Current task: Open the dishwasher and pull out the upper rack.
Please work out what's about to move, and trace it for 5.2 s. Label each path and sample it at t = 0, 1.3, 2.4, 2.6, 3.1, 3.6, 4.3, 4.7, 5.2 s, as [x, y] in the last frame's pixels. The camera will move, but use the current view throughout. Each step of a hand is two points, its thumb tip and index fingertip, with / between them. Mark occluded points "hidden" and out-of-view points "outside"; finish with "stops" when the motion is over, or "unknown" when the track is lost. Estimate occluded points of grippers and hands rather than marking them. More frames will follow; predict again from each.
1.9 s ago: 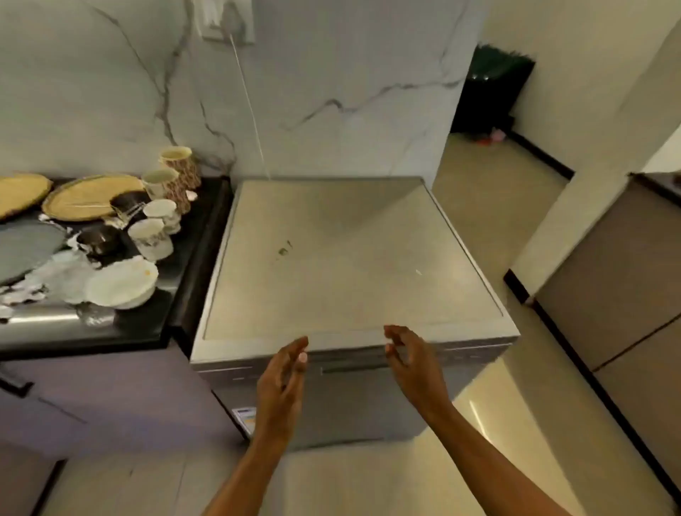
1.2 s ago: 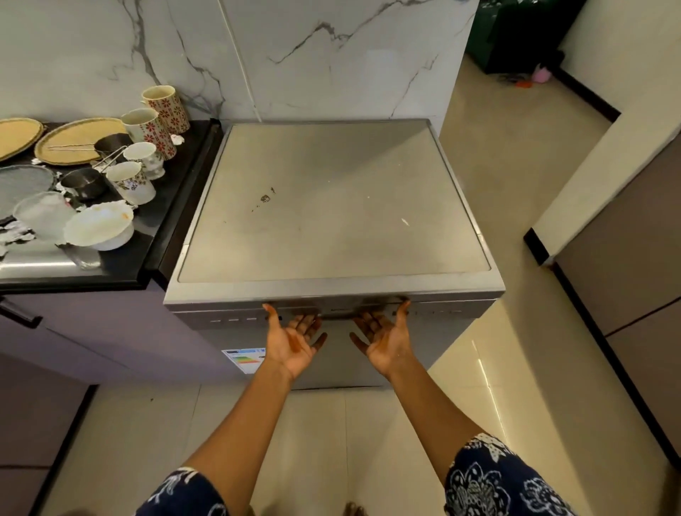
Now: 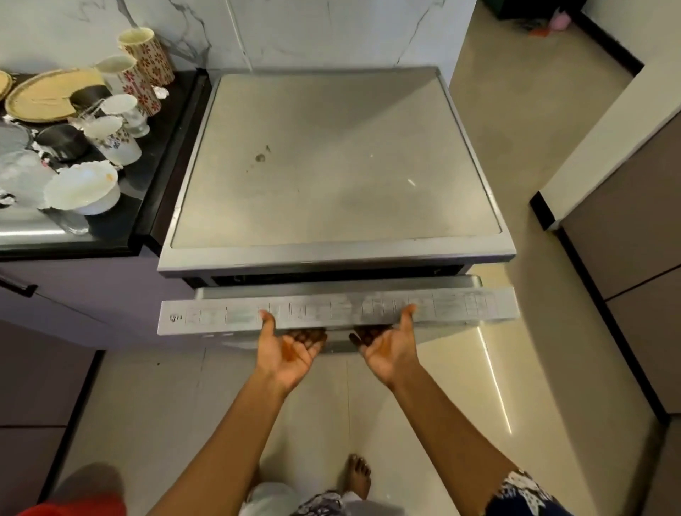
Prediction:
steel dishwasher door: [338, 317] [342, 428] [344, 436] [343, 434] [343, 446] stops
grey wire upper rack: hidden [329, 292] [329, 292] [329, 292] [329, 292] [329, 292] [336, 274] [335, 311] [335, 335]
left hand: [269, 309]/[313, 315] [315, 507]/[296, 441] outside outside outside [320, 375]/[315, 349] [321, 318]/[307, 294] [318, 387]/[306, 356] [320, 431]/[310, 404]
right hand: [406, 305]/[369, 308] [349, 513]/[362, 442] outside outside outside [366, 364]/[370, 340] [357, 313]/[359, 291] [362, 384]/[365, 358] [367, 422]/[370, 400]

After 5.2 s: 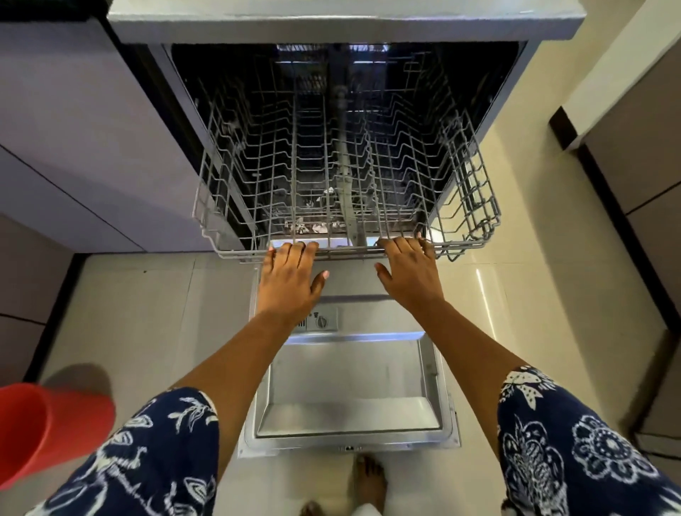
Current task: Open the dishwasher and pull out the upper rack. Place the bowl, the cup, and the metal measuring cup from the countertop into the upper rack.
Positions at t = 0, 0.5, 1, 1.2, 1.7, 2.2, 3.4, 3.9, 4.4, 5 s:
grey wire upper rack: [343, 170] [345, 168] [347, 189] [345, 200] [347, 207] stops
white scalloped bowl: outside outside outside outside outside outside outside outside outside [59, 30]
left hand: [324, 270]/[312, 244] [303, 245]/[298, 249] [302, 284]/[297, 290] [300, 303]/[297, 301] [320, 329]/[308, 312] [253, 266]/[250, 241] outside outside outside outside
right hand: [378, 264]/[382, 244] [382, 247]/[388, 246] [388, 285]/[394, 285] [386, 308]/[391, 298] [393, 315]/[394, 305] [342, 272]/[342, 235] outside outside outside outside

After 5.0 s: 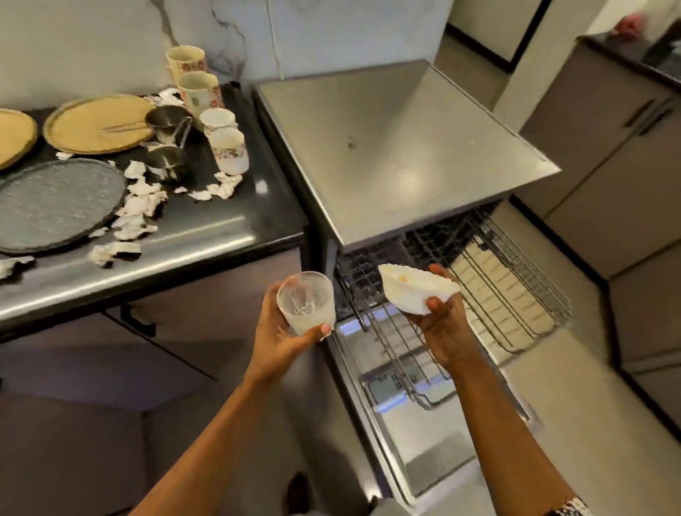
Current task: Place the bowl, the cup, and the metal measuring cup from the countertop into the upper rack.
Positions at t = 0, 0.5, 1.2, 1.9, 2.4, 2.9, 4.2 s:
white scalloped bowl: [417, 288] [513, 318] [500, 317] [442, 254] [438, 263] [434, 249] [434, 256]
clear glass tumbler: [308, 303] [438, 337] [490, 338] [441, 281] [430, 291] [426, 284] [454, 324]
left hand: [331, 329]/[303, 287] [435, 358]/[402, 322] [479, 357]/[439, 334] [442, 291]/[409, 281] [431, 300]/[402, 289] [427, 292]/[400, 282] [467, 339]/[429, 303]
right hand: [424, 299]/[424, 269] [533, 315]/[494, 304] [488, 333]/[495, 300] [433, 265]/[434, 234] [432, 273]/[430, 243] [426, 257]/[428, 230] [457, 321]/[426, 326]

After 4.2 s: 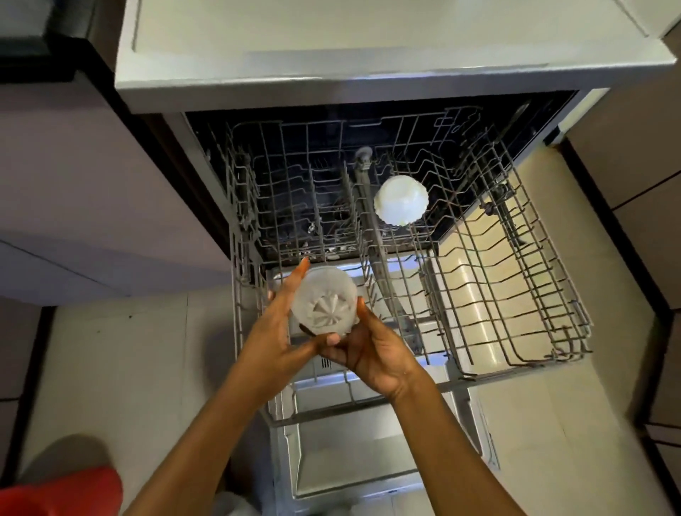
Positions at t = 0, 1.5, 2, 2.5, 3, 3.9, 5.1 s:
clear glass tumbler: [325, 302] [333, 343] [342, 337] stops
small white patterned cup: outside outside outside outside outside outside [242, 305]
left hand: [349, 336]/[310, 257] [284, 330]/[242, 276] [191, 287]/[154, 229] outside outside outside outside
right hand: [351, 300]/[322, 297] [329, 363]/[339, 303] [276, 300]/[288, 267] outside outside outside [201, 326]/[316, 292]

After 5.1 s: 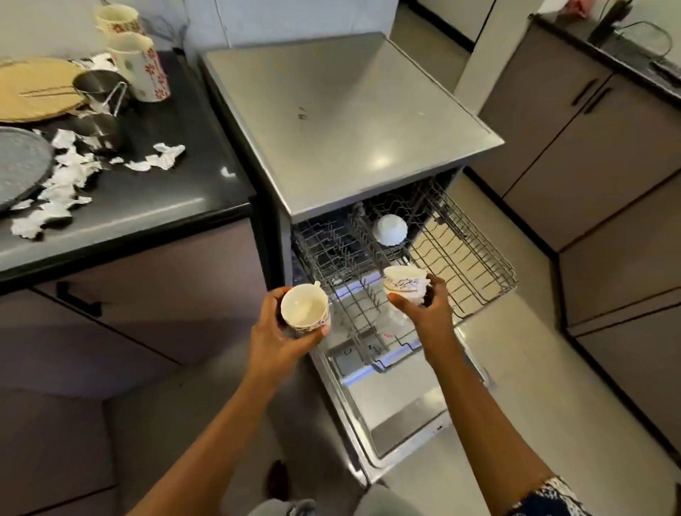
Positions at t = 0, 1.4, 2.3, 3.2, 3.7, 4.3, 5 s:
white floral teacup: [305, 309] [402, 303] [402, 311] [399, 310] [401, 310] [423, 300] [426, 276]
small white patterned cup: [405, 284] [414, 308] [418, 306] [410, 305] stops
left hand: [331, 334]/[301, 294] [422, 311]/[386, 297] [419, 320]/[385, 306] [416, 319]/[381, 305] [417, 320]/[381, 307] [444, 311]/[408, 290] [366, 316]/[333, 295]
right hand: [390, 298]/[419, 276] [424, 317]/[415, 294] [427, 311]/[417, 290] [417, 306]/[408, 287] [419, 315]/[408, 292] [422, 307]/[411, 309] [421, 271]/[426, 271]

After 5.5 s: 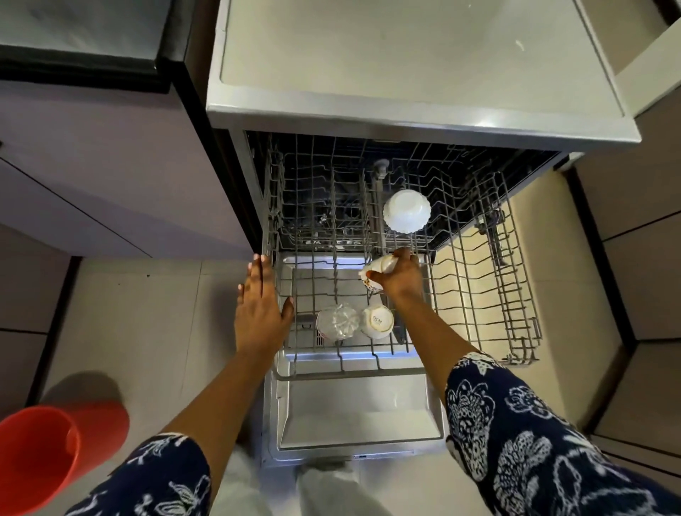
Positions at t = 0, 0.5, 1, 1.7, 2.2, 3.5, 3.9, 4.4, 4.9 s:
white floral teacup: [378, 270] [370, 274] [364, 272] [369, 273] stops
small metal measuring cup: hidden hidden hidden outside outside outside outside outside [329, 294]
large metal measuring cup: hidden hidden hidden outside outside outside outside [193, 156] [483, 314]
left hand: [293, 295]/[258, 256] [289, 296]/[260, 256] [288, 296]/[258, 256] [2, 79]/outside outside outside outside outside [351, 331]/[341, 263]
right hand: [363, 274]/[394, 254] [357, 278]/[383, 245] [351, 287]/[371, 249] [121, 62]/[149, 43] [42, 7]/[90, 12] outside outside [110, 178]/[95, 146] [543, 299]/[535, 294]

